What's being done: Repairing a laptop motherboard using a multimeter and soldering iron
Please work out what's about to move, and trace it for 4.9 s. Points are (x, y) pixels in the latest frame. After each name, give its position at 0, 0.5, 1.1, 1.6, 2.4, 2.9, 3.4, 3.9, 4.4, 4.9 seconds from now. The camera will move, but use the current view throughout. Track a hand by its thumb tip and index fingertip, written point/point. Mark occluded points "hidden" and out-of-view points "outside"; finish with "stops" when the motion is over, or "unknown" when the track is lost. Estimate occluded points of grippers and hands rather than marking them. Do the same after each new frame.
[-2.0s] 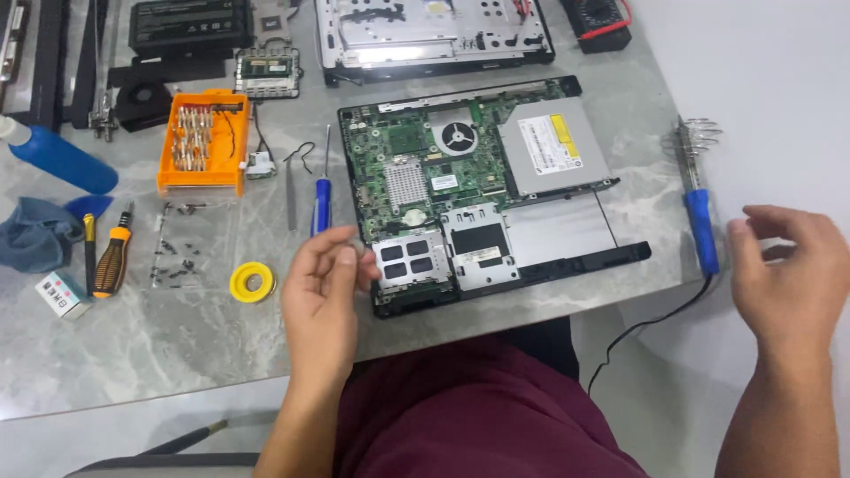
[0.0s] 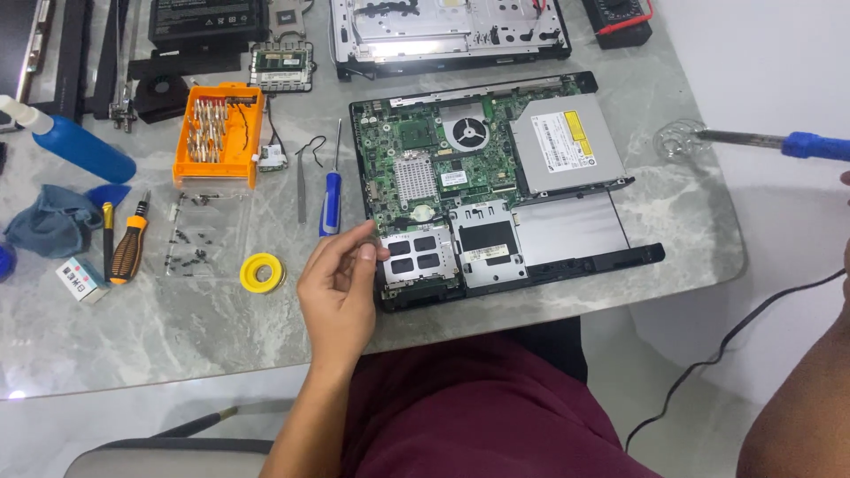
blue-handled soldering iron: hidden (830, 132) (817, 81) (562, 149) (581, 146) (526, 78) (480, 89) (472, 98) (513, 83) (542, 140)
yellow solder wire spool: (262, 272) (262, 272) (262, 272) (262, 272) (267, 266) (355, 177) (425, 133) (382, 146) (346, 172) (360, 184)
silver coin cell battery: hidden (371, 243) hidden hidden (352, 274) stops
left hand: (366, 247)/(372, 226) (374, 245)/(375, 225) (364, 253)/(368, 239) (352, 280)/(356, 272) (292, 279)/(263, 247) (387, 209)/(341, 140) (447, 175)/(433, 110) (399, 153)/(427, 143) (389, 178)/(386, 188) (385, 196)/(383, 200)

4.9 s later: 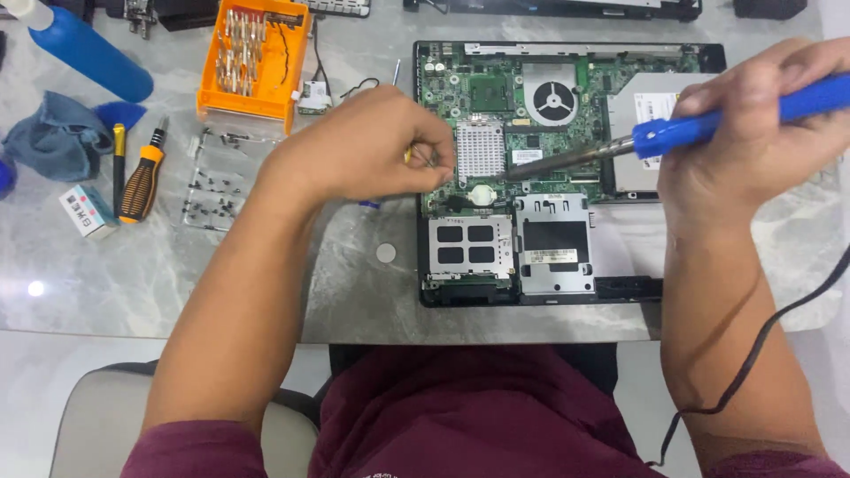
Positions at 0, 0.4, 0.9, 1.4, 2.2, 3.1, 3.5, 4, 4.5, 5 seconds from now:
blue-handled soldering iron: (660, 137) (628, 158) (611, 161) stops
yellow solder wire spool: (416, 157) (432, 170) (438, 171) (438, 173) (440, 173) hidden hidden hidden hidden hidden
left hand: (442, 174)/(438, 179) (449, 184)/(450, 194) (449, 185)/(449, 194) (449, 187)/(452, 198) (455, 190)/(454, 197) (453, 191)/(451, 197) (454, 189)/(452, 197) (451, 187)/(451, 198) (447, 186)/(448, 204) (444, 187)/(442, 202)
right hand: (762, 52)/(783, 81) (685, 81)/(731, 103) (660, 99)/(706, 104) (659, 99)/(703, 105) (662, 94)/(706, 105) (658, 101)/(704, 106) stops

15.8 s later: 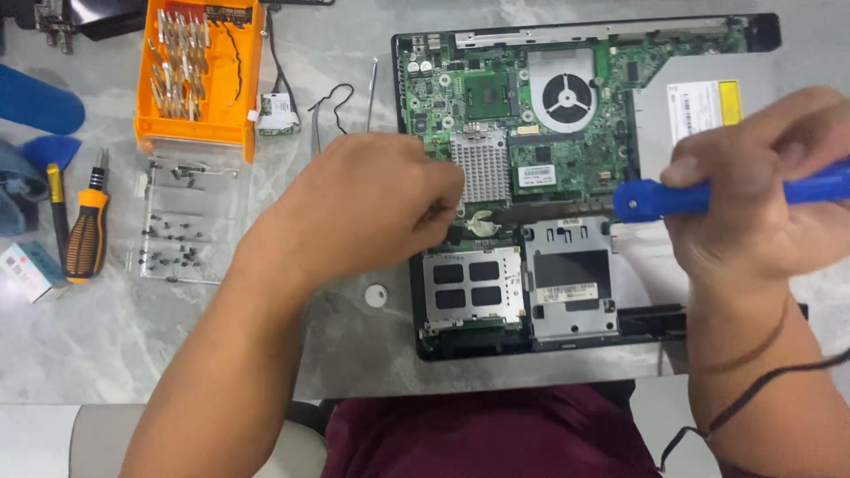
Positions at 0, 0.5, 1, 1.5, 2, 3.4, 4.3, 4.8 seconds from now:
blue-handled soldering iron: (651, 200) (652, 211) (646, 209) (645, 210) (647, 209) outside outside outside
left hand: (422, 206)/(417, 219) (421, 201)/(410, 218) (424, 199)/(412, 217) (421, 197)/(410, 219) (418, 199)/(408, 218) (458, 199)/(438, 197) stops
right hand: (721, 106)/(772, 174) (721, 134)/(706, 191) (757, 150)/(701, 191) (743, 138)/(701, 189) (757, 143)/(705, 183) outside outside outside

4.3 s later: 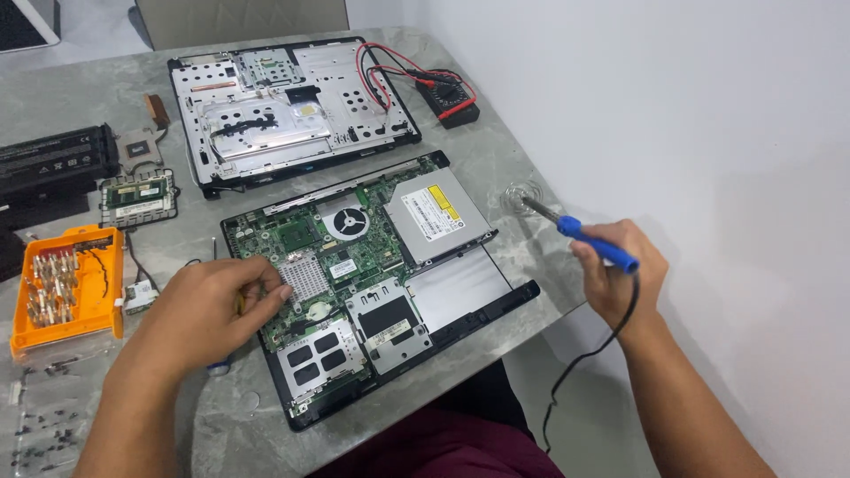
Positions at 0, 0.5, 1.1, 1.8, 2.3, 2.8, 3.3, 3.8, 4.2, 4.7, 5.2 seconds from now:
blue-handled soldering iron: (574, 230) (584, 224) (563, 222) (555, 239) (592, 230) (603, 199) (579, 160) (545, 148) (535, 141) (560, 148) (614, 180)
yellow solder wire spool: (240, 303) (242, 301) (242, 300) (242, 302) (295, 293) hidden hidden hidden hidden hidden hidden
coiled wire soldering iron stand: (523, 198) (523, 198) (510, 177) (509, 183) (516, 196) (523, 195) (520, 190) stops
left hand: (284, 295)/(269, 300) (285, 293)/(270, 299) (286, 294)/(270, 299) (287, 294)/(273, 299) (349, 288)/(344, 279) (480, 208)/(480, 193) (471, 198)/(480, 188) (463, 189)/(473, 184) (451, 180)/(460, 174) (467, 198)/(466, 187) (478, 207)/(474, 192)
right hand: (577, 242)/(585, 231) (590, 229)/(601, 226) (567, 229)/(568, 226) (559, 259)/(557, 254) (612, 235)/(613, 239) (623, 180)/(622, 197) (587, 126)/(596, 154) (539, 124)/(555, 135) (506, 123)/(554, 132) (557, 118)/(576, 137) (630, 173)/(636, 180)

